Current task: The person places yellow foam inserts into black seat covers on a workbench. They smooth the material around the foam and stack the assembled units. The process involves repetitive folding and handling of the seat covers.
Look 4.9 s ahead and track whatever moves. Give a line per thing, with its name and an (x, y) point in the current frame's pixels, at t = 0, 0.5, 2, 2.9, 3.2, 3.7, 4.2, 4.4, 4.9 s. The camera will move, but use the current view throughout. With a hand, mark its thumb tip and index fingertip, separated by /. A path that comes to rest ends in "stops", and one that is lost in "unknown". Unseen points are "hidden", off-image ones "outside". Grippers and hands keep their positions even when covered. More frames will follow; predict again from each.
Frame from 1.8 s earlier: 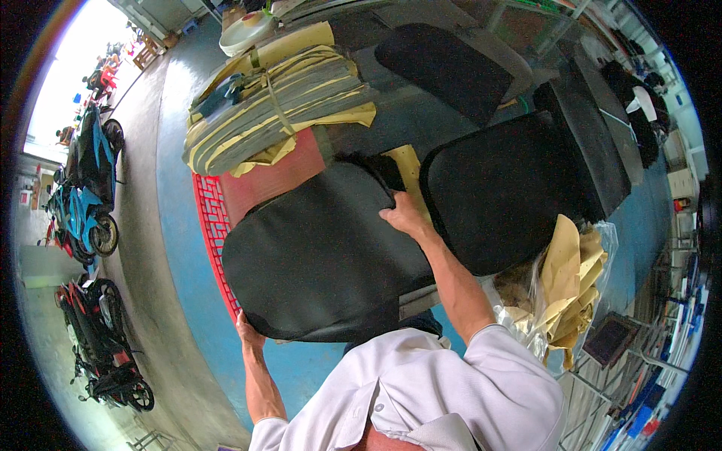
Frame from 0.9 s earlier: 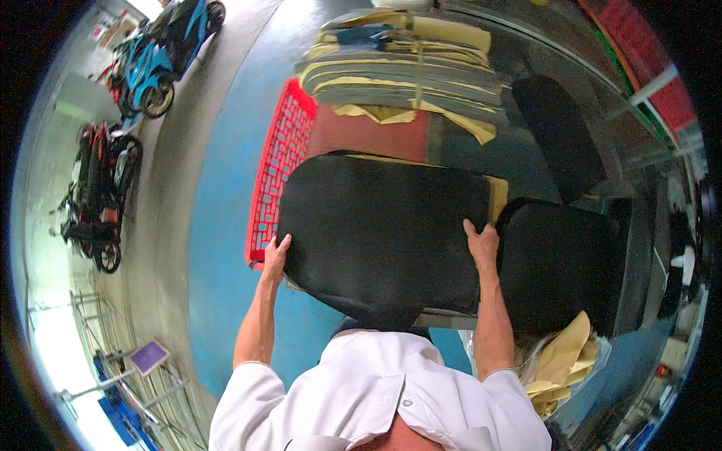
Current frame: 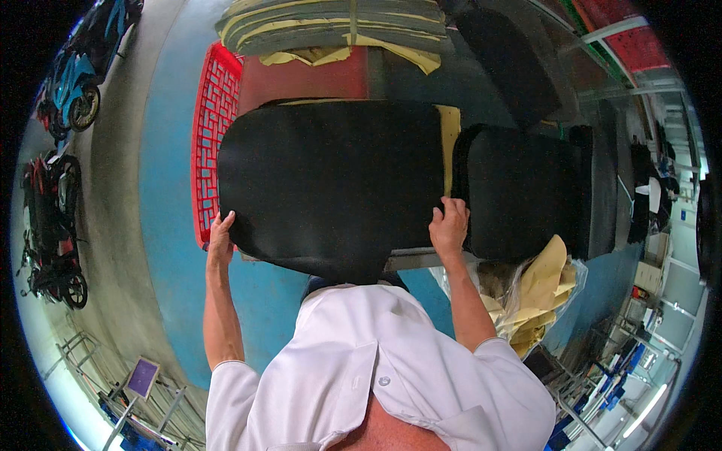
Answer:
bunch of black seat cover panels: (333, 180) (332, 180) (334, 176) (331, 177) (329, 176) (329, 179) (339, 175) (332, 172) (341, 161)
left hand: (233, 212)/(232, 205) (232, 209)/(233, 202) (229, 211)/(231, 204) (233, 211)/(236, 203) (239, 209)/(239, 200) (244, 213)/(243, 198) (244, 194)/(251, 192) (244, 197)/(246, 188) (208, 174)/(210, 158)
right hand: (434, 210)/(446, 197) (425, 202)/(436, 205) (421, 208)/(437, 197) (434, 201)/(447, 189) (421, 237)/(425, 242) (418, 222)/(406, 218) (410, 215)/(411, 210) (405, 214)/(413, 207) (468, 170)/(464, 165)

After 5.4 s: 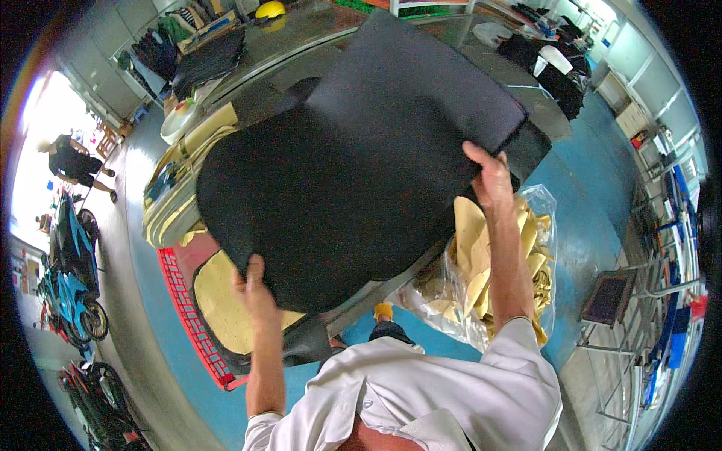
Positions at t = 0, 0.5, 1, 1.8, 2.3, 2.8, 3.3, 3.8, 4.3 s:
bunch of black seat cover panels: (355, 175) (405, 194) stops
yellow dotted paper sheet: (231, 307) (231, 307) (231, 307) (231, 307) (231, 307) (203, 310) (200, 316) (161, 335) (153, 336)
left hand: (258, 260)/(252, 250) (345, 252)/(339, 245) (352, 250)/(347, 245) (352, 237)/(332, 235) (286, 270)/(279, 269) (240, 332)/(228, 337) (231, 335)/(235, 338) (221, 330)/(224, 328) (222, 322)/(227, 323)
right hand: (469, 148)/(469, 133) (473, 195)/(471, 198) (479, 191)/(479, 189) (482, 185)/(480, 184) (487, 176)/(497, 168) (323, 311)/(308, 288) (333, 318)/(311, 296) (286, 323)/(281, 304) (249, 318)/(252, 319)

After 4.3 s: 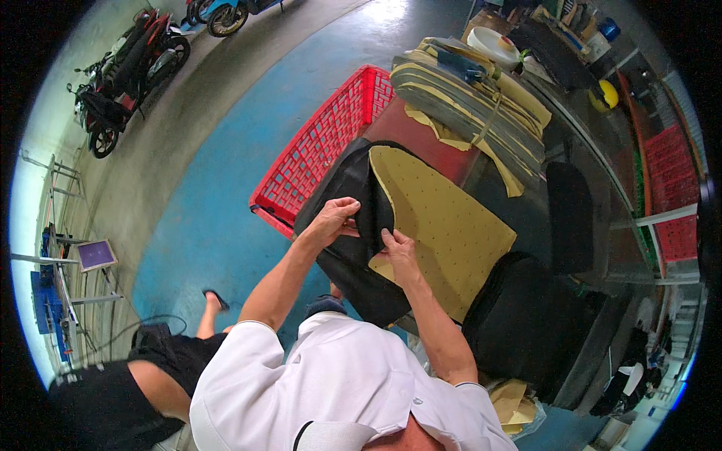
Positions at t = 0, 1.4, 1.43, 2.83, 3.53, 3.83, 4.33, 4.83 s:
yellow dotted paper sheet: (438, 225) (427, 222) (427, 222) (489, 238) (562, 292) (554, 326) outside (491, 416)
left hand: (358, 202)/(359, 208) (369, 226)/(343, 203) (368, 226)/(343, 203) (421, 301)/(428, 289) (471, 276)/(477, 264) (524, 322)/(528, 315) (473, 386)/(468, 371) (450, 378)/(451, 370)
right hand: (379, 233)/(376, 235) (369, 215)/(366, 215) (369, 215)/(365, 215) (484, 267)/(474, 271) (562, 336)/(566, 326) (530, 350)/(546, 328) outside (456, 428)/(484, 419)

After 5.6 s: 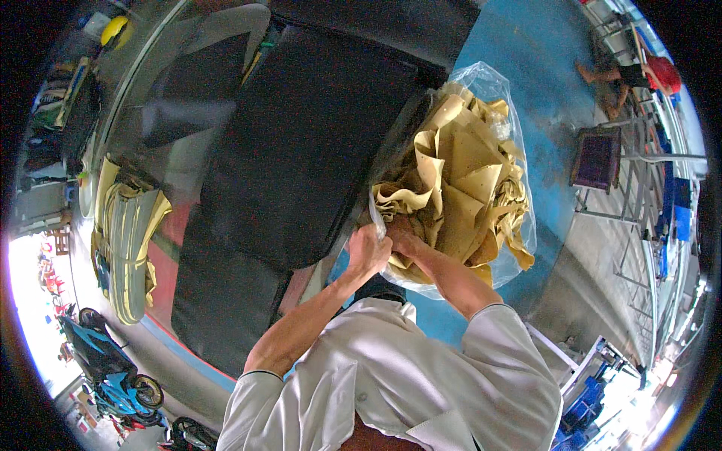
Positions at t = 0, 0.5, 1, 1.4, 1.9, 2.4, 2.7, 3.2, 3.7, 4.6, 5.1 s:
bunch of black seat cover panels: (228, 299) (228, 299) (233, 293) (230, 298) (219, 308) (212, 309) (212, 313) (212, 314) (210, 311) (215, 310) (196, 322)
left hand: (384, 241)/(378, 240) (328, 270)/(328, 264) (246, 368)/(248, 367) (249, 364)/(255, 362) (232, 366)/(236, 359) (232, 360)/(235, 357) (230, 360)/(237, 359) (228, 361)/(239, 361) (237, 366)/(236, 369) (227, 365)/(222, 361) (190, 387)/(186, 383)
right hand: (376, 240)/(376, 231) (427, 231)/(421, 221) (273, 295)/(254, 280) (279, 292)/(256, 277) (251, 362)/(238, 347) (240, 353)/(240, 347) (240, 356)/(242, 352) (240, 356)/(241, 350) (234, 348)/(235, 343) (273, 307)/(291, 311) (258, 279)/(259, 277)

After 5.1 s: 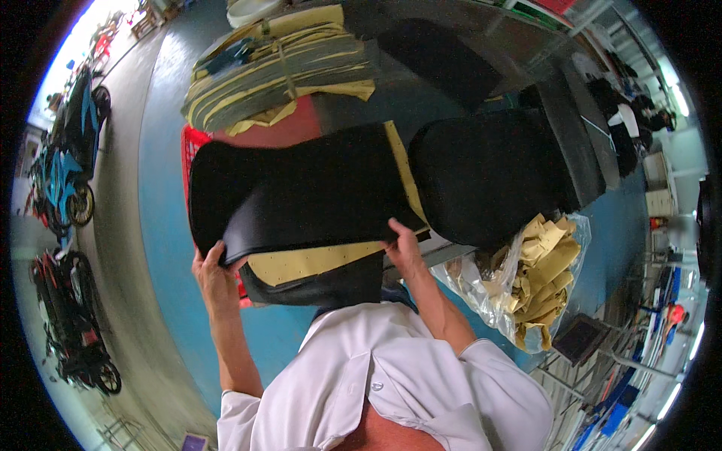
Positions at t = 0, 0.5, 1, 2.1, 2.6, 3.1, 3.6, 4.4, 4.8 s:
bunch of black seat cover panels: (305, 194) (318, 171) (494, 153) (466, 177) (473, 175) (473, 169) (484, 173) stops
yellow dotted paper sheet: (310, 262) (310, 262) (310, 262) (310, 262) (310, 262) (310, 262) (325, 202) stops
left hand: (218, 242)/(214, 234) (215, 257)/(210, 249) (442, 226)/(433, 209) (432, 219)/(429, 227) (426, 199)/(410, 199) (399, 208)/(384, 203) (261, 269)/(260, 272) (252, 258)/(242, 258) (256, 249)/(244, 252)
right hand: (395, 218)/(386, 218) (423, 169)/(423, 160) (566, 182)/(565, 174) (539, 188)/(540, 194) (547, 190)/(552, 197) (548, 187)/(553, 191) (400, 242)/(392, 221) (373, 256)/(367, 234) (373, 256)/(368, 235)

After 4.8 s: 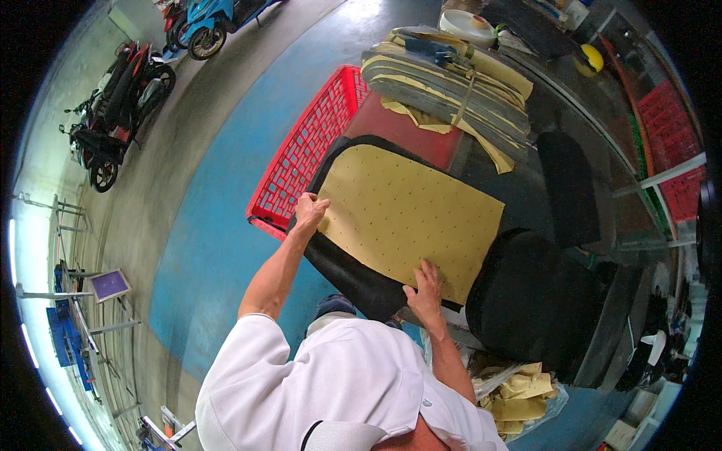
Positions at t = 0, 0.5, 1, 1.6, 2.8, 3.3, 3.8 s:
yellow dotted paper sheet: (406, 220) (404, 217) (459, 209) (467, 256) (498, 390) hidden hidden
left hand: (327, 202)/(314, 196) (315, 192)/(311, 190) (392, 177)/(404, 177) (436, 240)/(448, 217) (464, 370)/(470, 361) (484, 403)/(492, 399) (484, 384)/(499, 378)
right hand: (407, 289)/(417, 271) (406, 287)/(416, 270) (410, 262)/(428, 239) (440, 290)/(482, 280) (464, 403)/(491, 400) (443, 383)/(442, 377) (486, 402)/(487, 394)

